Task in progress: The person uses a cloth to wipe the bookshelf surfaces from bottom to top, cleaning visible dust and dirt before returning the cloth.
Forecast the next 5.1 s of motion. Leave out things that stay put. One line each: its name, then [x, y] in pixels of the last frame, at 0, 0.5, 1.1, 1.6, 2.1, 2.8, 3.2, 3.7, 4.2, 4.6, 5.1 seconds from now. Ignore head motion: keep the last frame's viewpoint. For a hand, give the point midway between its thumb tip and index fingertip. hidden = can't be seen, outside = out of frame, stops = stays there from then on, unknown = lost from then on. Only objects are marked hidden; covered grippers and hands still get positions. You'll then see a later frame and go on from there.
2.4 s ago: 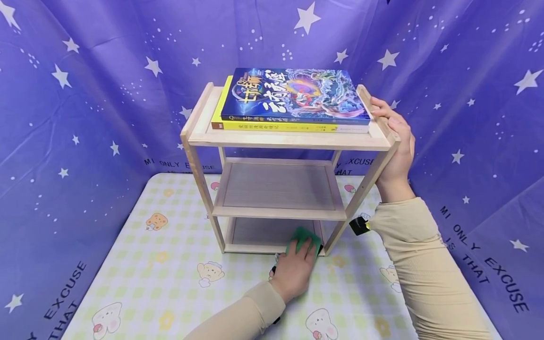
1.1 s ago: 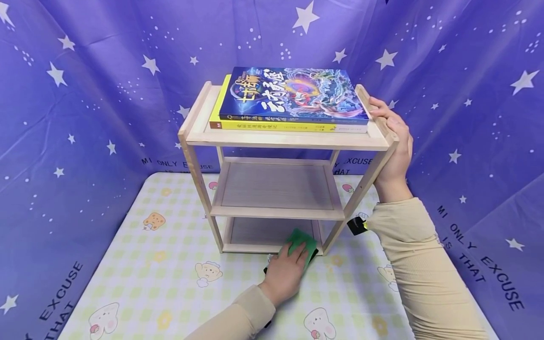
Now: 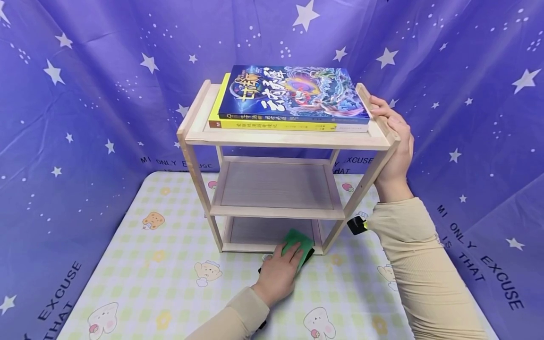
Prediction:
green and black cloth: [298, 246] [296, 247] [294, 247] [293, 247] [292, 248] [289, 248] [287, 248] [284, 248] [281, 248] [278, 247] [274, 247]

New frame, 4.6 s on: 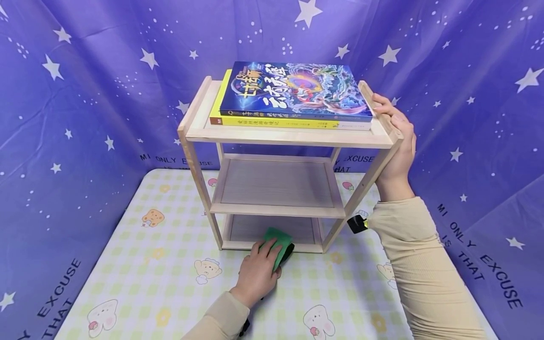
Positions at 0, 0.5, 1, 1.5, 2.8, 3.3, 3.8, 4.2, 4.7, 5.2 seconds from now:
green and black cloth: [278, 246] [275, 246] [272, 245] [274, 244] [284, 250] [289, 256] [295, 259] [299, 252] [294, 238] [276, 209]
left hand: [287, 256] [284, 256] [279, 255] [280, 256] [292, 260] [293, 268] [295, 271] [295, 267] [295, 256] [276, 223]

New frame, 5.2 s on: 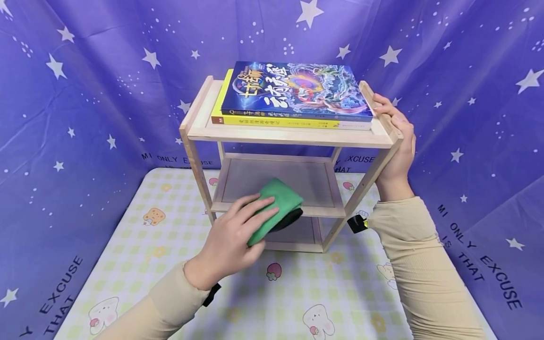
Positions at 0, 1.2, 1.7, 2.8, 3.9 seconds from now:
green and black cloth: [276, 208] [249, 185] [248, 190] [252, 192] [264, 191]
left hand: [276, 222] [254, 196] [255, 198] [261, 199] [274, 198]

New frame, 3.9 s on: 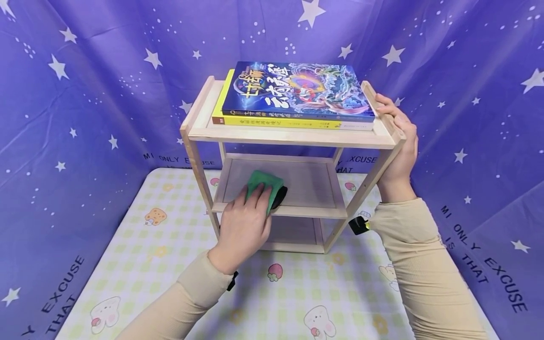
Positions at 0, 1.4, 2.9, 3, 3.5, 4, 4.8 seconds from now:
green and black cloth: [265, 192] [276, 189] [289, 190] [290, 190] [297, 190] [303, 191] [308, 194]
left hand: [276, 198] [287, 196] [300, 198] [301, 198] [307, 199] [313, 199] [325, 202]

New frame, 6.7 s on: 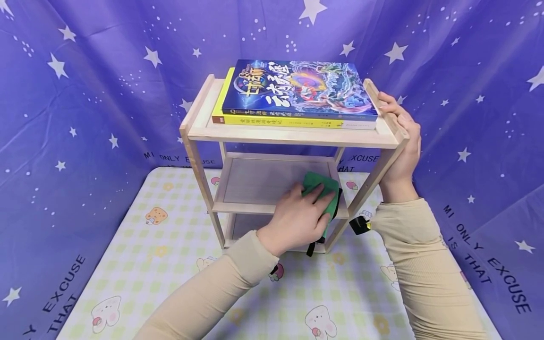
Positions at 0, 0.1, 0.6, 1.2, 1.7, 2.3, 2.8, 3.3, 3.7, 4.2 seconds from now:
green and black cloth: [320, 196] [322, 197] [322, 197] [323, 197] [322, 196] [317, 196] [307, 195] [301, 194] [299, 194] [296, 193]
left hand: [340, 203] [341, 204] [344, 206] [345, 213] [338, 211] [332, 210] [323, 207] [316, 204] [314, 204] [311, 203]

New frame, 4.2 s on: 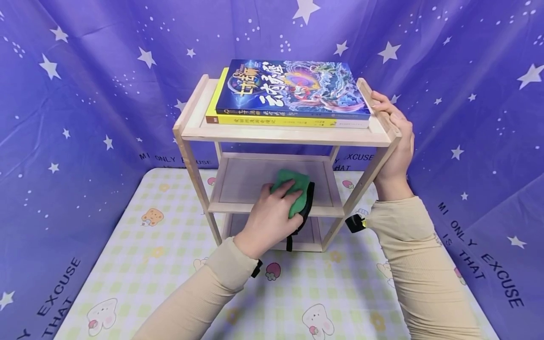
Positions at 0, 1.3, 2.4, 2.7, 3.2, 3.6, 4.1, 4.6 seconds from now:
green and black cloth: [292, 193] [280, 192] [264, 189] [266, 191] [264, 189] [258, 187] [254, 185] [248, 184]
left hand: [307, 202] [294, 201] [278, 196] [284, 197] [279, 196] [272, 195] [267, 191] [260, 186]

